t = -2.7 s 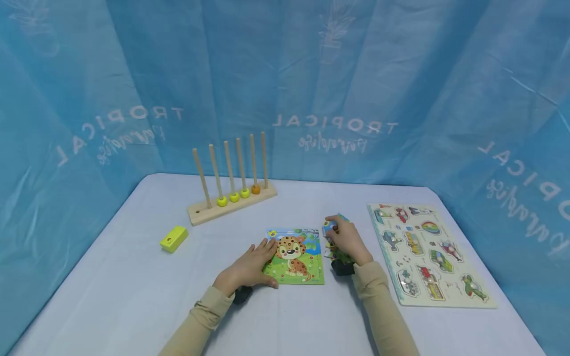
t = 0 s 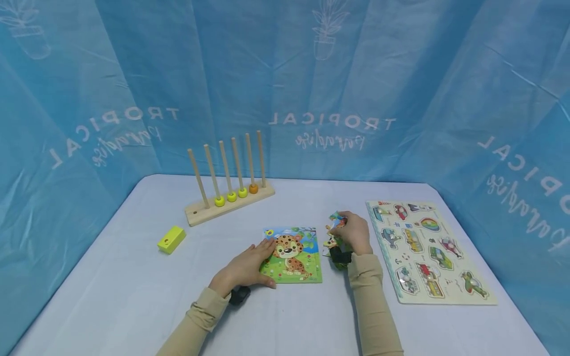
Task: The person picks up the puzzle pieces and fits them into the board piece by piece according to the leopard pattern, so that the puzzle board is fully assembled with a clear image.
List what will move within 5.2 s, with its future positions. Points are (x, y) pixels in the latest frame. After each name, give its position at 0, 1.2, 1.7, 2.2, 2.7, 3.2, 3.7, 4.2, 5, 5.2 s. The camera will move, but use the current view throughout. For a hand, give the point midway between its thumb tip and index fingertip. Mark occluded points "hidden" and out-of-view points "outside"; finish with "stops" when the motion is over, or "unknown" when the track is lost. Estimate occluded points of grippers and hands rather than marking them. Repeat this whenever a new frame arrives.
jigsaw piece with leopard forehead: (337, 222) (285, 235) stops
jigsaw piece with tree branch: (339, 218) (339, 218) (339, 218) (339, 218) (339, 218) (334, 219) (307, 233) stops
right hand: (329, 222) (286, 232) (284, 232) (302, 218) (331, 214) (331, 214) (300, 228) (298, 228) (295, 231) (299, 228)

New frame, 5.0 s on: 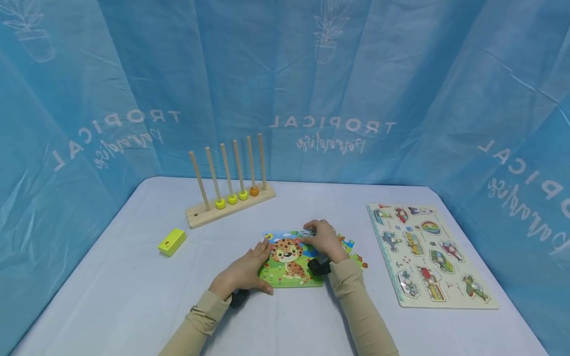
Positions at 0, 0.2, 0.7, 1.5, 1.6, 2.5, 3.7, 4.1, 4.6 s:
jigsaw piece with leopard face: (331, 234) (331, 234) (331, 234) (335, 230) (335, 229) (286, 250) (289, 254) stops
right hand: (295, 234) (299, 230) (327, 229) (330, 228) (331, 225) (287, 247) (341, 236) (335, 240) (334, 230)

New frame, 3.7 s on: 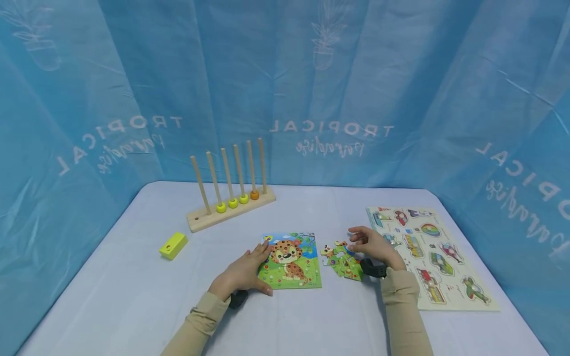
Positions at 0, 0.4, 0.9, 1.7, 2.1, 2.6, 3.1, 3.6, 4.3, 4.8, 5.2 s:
blue and green jigsaw piece: (346, 248) (344, 246) (341, 239) (311, 251) (304, 255) (306, 256) stops
jigsaw piece with leopard cheek: (330, 254) (330, 254) (330, 254) (330, 254) (330, 254) (330, 254) (330, 254) (329, 252) (325, 234) (285, 254) (279, 255)
right hand: (340, 238) (334, 243) (333, 232) (301, 242) (297, 253) (294, 251) (306, 239) (318, 248) (324, 231) (285, 250) (276, 254)

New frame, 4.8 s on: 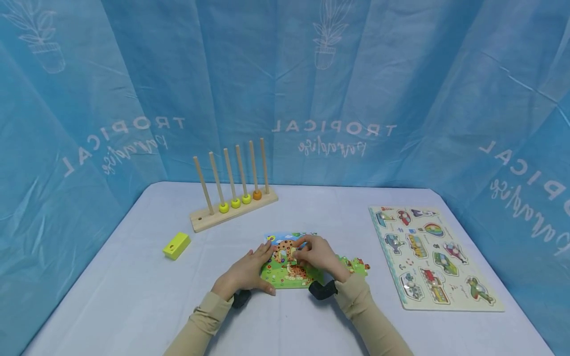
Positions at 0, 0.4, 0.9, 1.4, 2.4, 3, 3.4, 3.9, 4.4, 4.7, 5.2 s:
jigsaw piece with leopard cheek: (287, 254) (281, 255) (279, 254) (276, 256) stops
jigsaw piece with leopard tail: (355, 267) (355, 267) (355, 267) (355, 267) hidden (353, 270) (352, 260) (338, 242) (316, 263) (314, 264) (310, 273)
jigsaw piece with leopard body: (362, 266) (362, 266) (362, 266) (362, 266) hidden (360, 264) (358, 254) (345, 235) (353, 231) stops
right hand: (287, 250) (279, 254) (276, 251) (278, 252) (320, 239) (346, 261) (343, 255) (335, 233) (311, 249) (307, 255) (304, 259)

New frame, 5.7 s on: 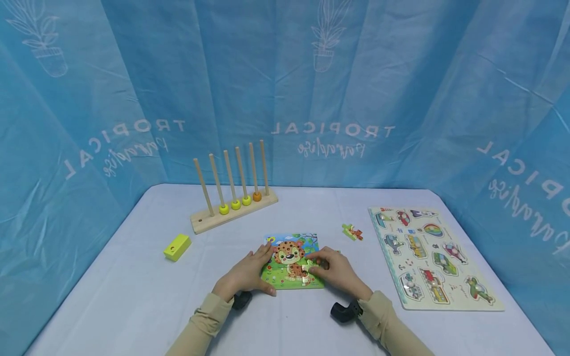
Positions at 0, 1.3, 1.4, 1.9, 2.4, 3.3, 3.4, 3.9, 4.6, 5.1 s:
jigsaw piece with leopard body: (353, 232) (353, 232) (352, 232) (349, 238) (344, 231) (298, 260) (296, 263) (292, 272) stops
right hand: (300, 263) (353, 231) (352, 230) (349, 233) (340, 234) (298, 255) (295, 259) (288, 265) (288, 269) (288, 271)

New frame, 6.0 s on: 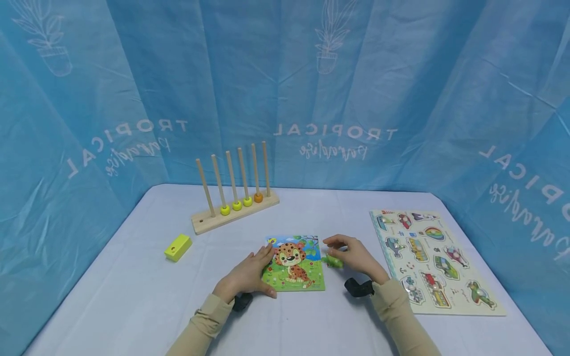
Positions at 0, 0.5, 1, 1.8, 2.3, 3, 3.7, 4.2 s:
green grass jigsaw piece: (333, 260) (334, 259) (336, 257) (336, 258) (334, 259) (311, 257) (288, 263) (279, 272)
right hand: (319, 247) (325, 257) (325, 258) (327, 249) (324, 247) (301, 242) (285, 252) (275, 259)

